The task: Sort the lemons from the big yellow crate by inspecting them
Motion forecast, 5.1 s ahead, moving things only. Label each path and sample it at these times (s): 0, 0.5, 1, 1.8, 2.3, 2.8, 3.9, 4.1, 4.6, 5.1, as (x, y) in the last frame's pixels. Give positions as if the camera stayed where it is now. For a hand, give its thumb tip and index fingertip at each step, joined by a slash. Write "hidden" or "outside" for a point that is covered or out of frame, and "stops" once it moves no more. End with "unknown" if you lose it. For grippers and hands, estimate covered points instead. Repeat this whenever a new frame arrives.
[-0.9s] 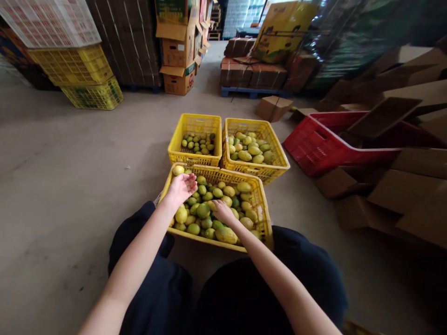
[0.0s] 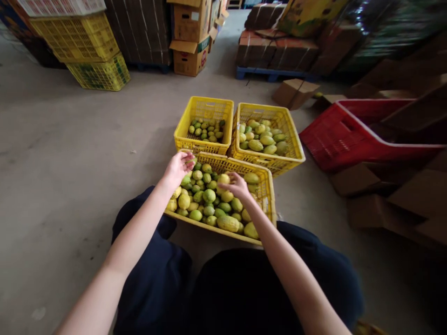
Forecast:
smooth elongated yellow lemon: (223, 181) (295, 169) (268, 174) (246, 170) (239, 175) (228, 176) (237, 168) (230, 170) (212, 168) (207, 172)
large bumpy yellow-green lemon: (228, 223) (231, 224) (225, 207) (214, 171) (212, 176) (204, 169) (206, 172) (213, 177) (210, 188) (229, 174)
left hand: (187, 156)/(190, 152) (234, 222)/(237, 217) unknown
right hand: (220, 184)/(225, 178) (303, 166)/(295, 163) (272, 172)/(270, 168) (237, 172)/(247, 165) (224, 175)/(233, 167) (228, 194)/(229, 158) (226, 179)/(239, 150) (217, 180)/(231, 154) (201, 195)/(210, 170) (221, 172)/(231, 161)

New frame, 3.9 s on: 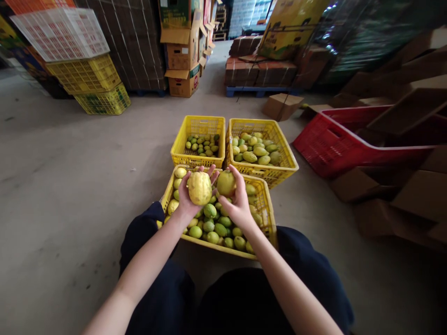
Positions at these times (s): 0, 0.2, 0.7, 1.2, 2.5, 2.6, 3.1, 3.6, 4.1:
smooth elongated yellow lemon: (226, 183) (220, 186) (205, 184) (200, 188) (202, 186) (203, 187) (203, 191) (203, 193) (204, 188)
large bumpy yellow-green lemon: (199, 188) (206, 193) (203, 204) (221, 190) (231, 191) (230, 191) (231, 193) (226, 197) (226, 192)
left hand: (193, 171)/(202, 168) (199, 175)/(209, 171) (201, 177)/(210, 174) (193, 173)/(201, 171) (197, 173)/(206, 171) (199, 173)/(207, 171) (200, 180)/(205, 175) (202, 178)/(215, 175) (198, 175)/(210, 170)
right hand: (216, 195)/(226, 166) (208, 196)/(219, 170) (193, 212)/(201, 187) (211, 188)/(221, 176) (239, 178)/(235, 179) (238, 177)/(233, 178) (236, 179)/(232, 179) (231, 182)/(221, 183) (229, 180)/(224, 179)

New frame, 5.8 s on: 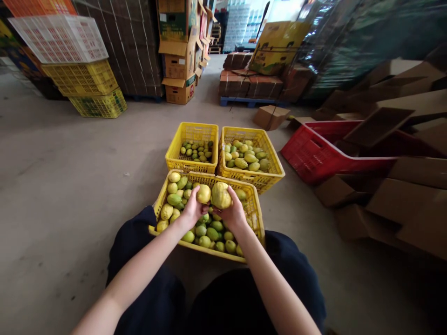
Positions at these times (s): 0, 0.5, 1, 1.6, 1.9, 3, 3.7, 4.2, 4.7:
smooth elongated yellow lemon: (203, 194) (202, 192) (203, 192) (203, 188) (207, 186) (207, 196) (200, 194) (200, 197) (193, 162)
large bumpy yellow-green lemon: (221, 195) (220, 197) (221, 197) (222, 194) (226, 190) (225, 197) (225, 201) (229, 200) (235, 201)
left hand: (198, 186)/(206, 196) (199, 180)/(206, 199) (200, 181)/(209, 198) (206, 184)/(204, 184) (214, 196)/(206, 180) (209, 190)/(210, 190) (197, 181)/(208, 186) (207, 192)/(208, 196) (183, 172)/(182, 174)
right hand: (225, 187)/(218, 191) (224, 187)/(214, 197) (227, 186)/(215, 196) (225, 187)/(218, 188) (219, 196)/(228, 184) (231, 184)/(226, 184) (229, 185)/(224, 190) (235, 185)/(225, 188) (243, 189)/(234, 189)

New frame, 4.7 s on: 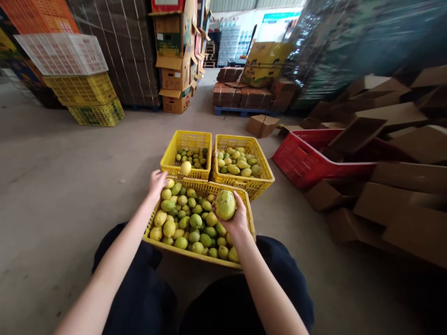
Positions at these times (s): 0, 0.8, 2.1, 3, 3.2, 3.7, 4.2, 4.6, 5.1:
large bumpy yellow-green lemon: (225, 205) (190, 277) hidden hidden hidden hidden hidden hidden hidden
large round yellow lemon: (169, 228) (169, 228) hidden (212, 215) (217, 211) (220, 212) (219, 209) (212, 205) (212, 207)
small yellow lemon: hidden hidden hidden hidden hidden (169, 238) (198, 202) (188, 199) (190, 202)
left hand: (176, 177)/(175, 179) (185, 191)/(186, 193) unknown
right hand: (232, 192)/(223, 193) (179, 267)/(182, 250) (213, 206)/(212, 203) (214, 201)/(209, 204) (220, 199)/(216, 202) (221, 200)/(217, 203) (220, 199)/(217, 200) (217, 190)/(207, 194) (218, 192)/(208, 195)

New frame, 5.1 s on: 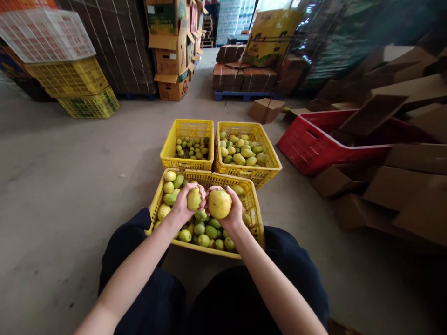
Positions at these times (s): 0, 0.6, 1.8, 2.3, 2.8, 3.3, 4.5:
large round yellow lemon: (219, 204) (219, 196) (218, 190) (215, 191) (212, 193) (214, 194) (218, 194)
small yellow lemon: (194, 198) (191, 189) (196, 187) (193, 186) (190, 187) (191, 188) (194, 193)
left hand: (198, 184)/(197, 192) (186, 183)/(194, 179) (193, 180)/(199, 181) (189, 177)/(201, 180) (186, 175)/(193, 179) (191, 178)/(195, 177) (193, 181)/(197, 179)
right hand: (225, 186)/(213, 190) (221, 184)/(217, 185) (225, 185)/(219, 182) (221, 185)/(217, 182) (217, 184)/(214, 184) (218, 183)/(214, 186) (226, 183)/(219, 183)

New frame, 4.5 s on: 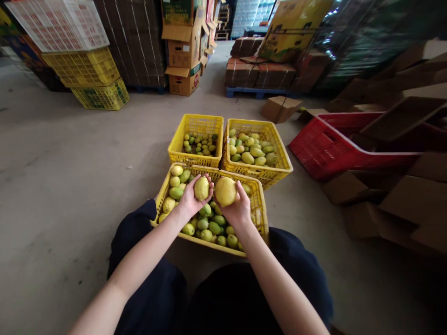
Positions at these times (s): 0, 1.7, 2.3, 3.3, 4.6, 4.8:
large round yellow lemon: (226, 191) (220, 208) (215, 211) (226, 194) (225, 191) (223, 191)
left hand: (201, 176)/(205, 174) (206, 183)/(204, 193) (196, 175)/(203, 181) (194, 173)/(199, 172) (199, 177)/(205, 173) (200, 177)/(204, 172)
right hand: (235, 180)/(228, 180) (223, 191)/(215, 192) (217, 193)/(211, 194) (234, 182)/(225, 184) stops

